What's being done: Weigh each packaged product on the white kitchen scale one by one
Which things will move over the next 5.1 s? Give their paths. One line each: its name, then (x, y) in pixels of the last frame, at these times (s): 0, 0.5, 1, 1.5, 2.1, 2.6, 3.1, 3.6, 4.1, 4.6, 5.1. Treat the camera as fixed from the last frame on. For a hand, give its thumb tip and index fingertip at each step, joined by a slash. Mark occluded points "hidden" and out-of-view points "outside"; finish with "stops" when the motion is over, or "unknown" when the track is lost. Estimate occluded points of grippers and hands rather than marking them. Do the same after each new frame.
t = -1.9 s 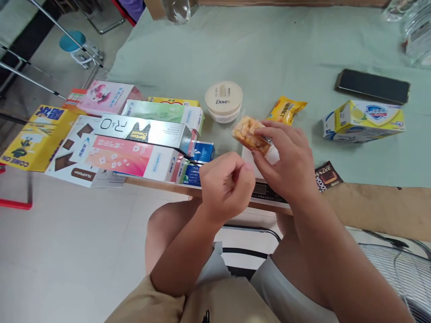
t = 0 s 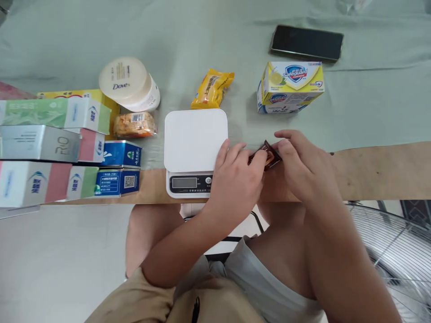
brown cocoa biscuit packet: (267, 156) (195, 138) (172, 144) (138, 178) hidden hidden hidden (151, 167) (151, 167) hidden hidden
yellow soap packet: (212, 90) (212, 90) (212, 90) (212, 90) (212, 90) (219, 82) (185, 145) (184, 147) (152, 155) (138, 162) (154, 162)
left hand: (256, 170)/(264, 159) (200, 154)/(185, 125) (170, 163)/(168, 147) (133, 200)/(139, 180) (186, 136)/(194, 127) (206, 88)/(214, 80) (176, 161)/(175, 142) (156, 161)/(167, 153) (119, 171)/(132, 172) (101, 180)/(115, 186) (227, 149)/(228, 132)
right hand: (283, 139)/(273, 137) (239, 145)/(230, 134) (183, 164)/(177, 151) (156, 188)/(148, 180) (227, 108)/(217, 103) (214, 101)/(208, 89) (199, 152)/(197, 147) (195, 157)/(196, 142) (148, 174)/(155, 163) (145, 177)/(153, 176) (296, 104)/(311, 83)

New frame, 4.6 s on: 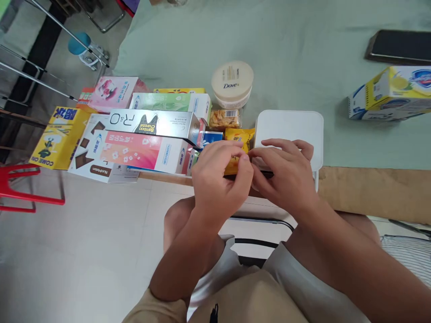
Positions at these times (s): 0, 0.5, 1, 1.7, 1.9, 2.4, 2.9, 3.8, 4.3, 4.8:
yellow soap packet: (239, 146) (253, 148) stops
yellow Safeguard soap box: (403, 86) (403, 86) (427, 61) (307, 127) (307, 127) (349, 128) outside outside outside outside
blue and white Safeguard soap box: (378, 110) (378, 110) (378, 110) (378, 110) (378, 110) (378, 110) (378, 110) (378, 110) (421, 96) (303, 129)
left hand: (242, 153)/(248, 161) (354, 142)/(351, 125) unknown
right hand: (253, 159)/(251, 160) outside outside/(430, 74) (340, 132)/(346, 108) (328, 134)/(338, 106) (321, 147)/(341, 102) outside outside (396, 106)/(389, 91) (318, 155)/(313, 127)

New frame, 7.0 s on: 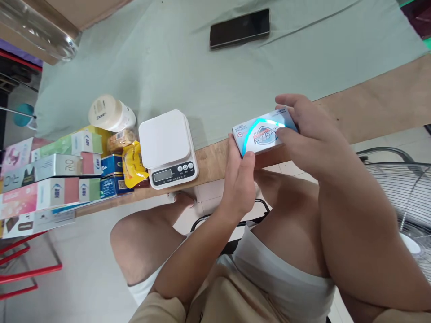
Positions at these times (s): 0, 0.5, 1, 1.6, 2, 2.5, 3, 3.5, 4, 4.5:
yellow soap packet: (134, 164) (134, 164) (134, 164) (132, 164) (123, 165) (124, 152) (133, 156) (138, 154) (166, 126) (183, 136)
blue and white Safeguard soap box: (265, 133) (263, 147) (279, 149) stops
left hand: (245, 148)/(236, 125) (253, 166)/(244, 136) (174, 185)/(175, 145) (103, 185)/(113, 179) (105, 184)/(112, 179) (106, 192)/(105, 176) (128, 172)/(132, 158) (136, 172)/(151, 158) (140, 180)/(151, 155) (130, 171)/(144, 153)
right hand: (278, 133)/(272, 102) (278, 141)/(265, 117) (208, 178)/(187, 137) (132, 184)/(120, 177) (128, 179)/(126, 181) (133, 166)/(121, 168) (158, 167)/(145, 152) (155, 168)/(145, 148) (179, 141)/(170, 129) (192, 148)/(185, 132)

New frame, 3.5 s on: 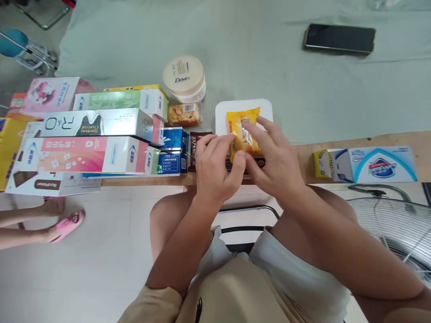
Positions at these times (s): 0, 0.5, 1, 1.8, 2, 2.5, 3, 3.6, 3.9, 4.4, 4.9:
brown cocoa biscuit packet: (196, 149) (196, 149) (196, 149) (202, 171) (201, 173) (244, 143) (248, 127) (248, 127) (235, 127) (278, 121) (265, 134)
yellow soap packet: (244, 131) (310, 110) (289, 126) (276, 129) stops
left hand: (240, 151)/(239, 139) (262, 161)/(261, 136) (240, 147)/(237, 132) (209, 187)/(212, 161) (203, 189)/(209, 163) (244, 159)/(237, 142) (233, 149)/(220, 131) (226, 156)/(213, 132) (238, 162)/(236, 145) (247, 170)/(247, 151) (239, 163)/(239, 147)
right hand: (244, 151)/(240, 126) (298, 129)/(287, 114) (279, 141)/(277, 122) (233, 163)/(223, 150) (231, 163)/(223, 150) (254, 134)/(262, 114) (262, 139)/(262, 123) (246, 147)/(244, 131) (241, 152)/(232, 132) (273, 136)/(269, 124) (264, 146)/(259, 137)

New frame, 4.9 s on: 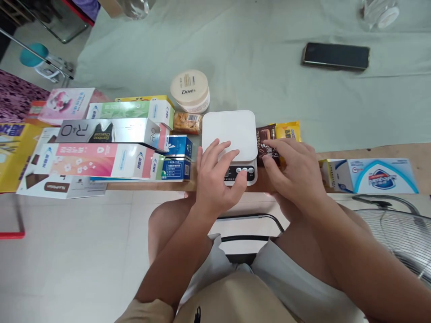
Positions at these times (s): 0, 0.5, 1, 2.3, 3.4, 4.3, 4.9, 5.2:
clear-wrapped golden pastry: (188, 123) (188, 123) (188, 123) (223, 133) (297, 121) (283, 137) stops
left hand: (241, 170)/(241, 154) (237, 170)/(236, 154) (229, 164)/(226, 149) (209, 178)/(221, 155) (252, 177)/(253, 149) (265, 178)/(264, 161) (62, 236)/(96, 217) (36, 239)/(77, 215)
right hand: (265, 154)/(261, 145) (270, 148)/(275, 131) (259, 148)/(259, 130) (230, 152)/(238, 145) (288, 144)/(297, 131) (293, 155)/(289, 143) (177, 180)/(165, 172) (161, 175)/(147, 167)

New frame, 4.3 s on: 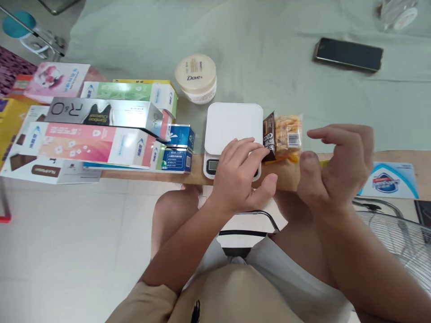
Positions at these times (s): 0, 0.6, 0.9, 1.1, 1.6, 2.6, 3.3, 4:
round cream Dove jar: (196, 77) (196, 77) (196, 77) (196, 77) (200, 78) (253, 113) (248, 113) outside
left hand: (272, 175)/(271, 158) (53, 225)/(91, 205) (22, 226)/(70, 203) (12, 168)/(43, 176) (202, 101)/(193, 71) (243, 145)/(237, 115) (250, 136)/(241, 102) outside
right hand: (303, 153)/(300, 139) (179, 172)/(167, 163) (162, 165)/(148, 156) (172, 141)/(166, 124) (209, 110)/(215, 92) (265, 117)/(261, 96) (257, 132)/(249, 101) unknown

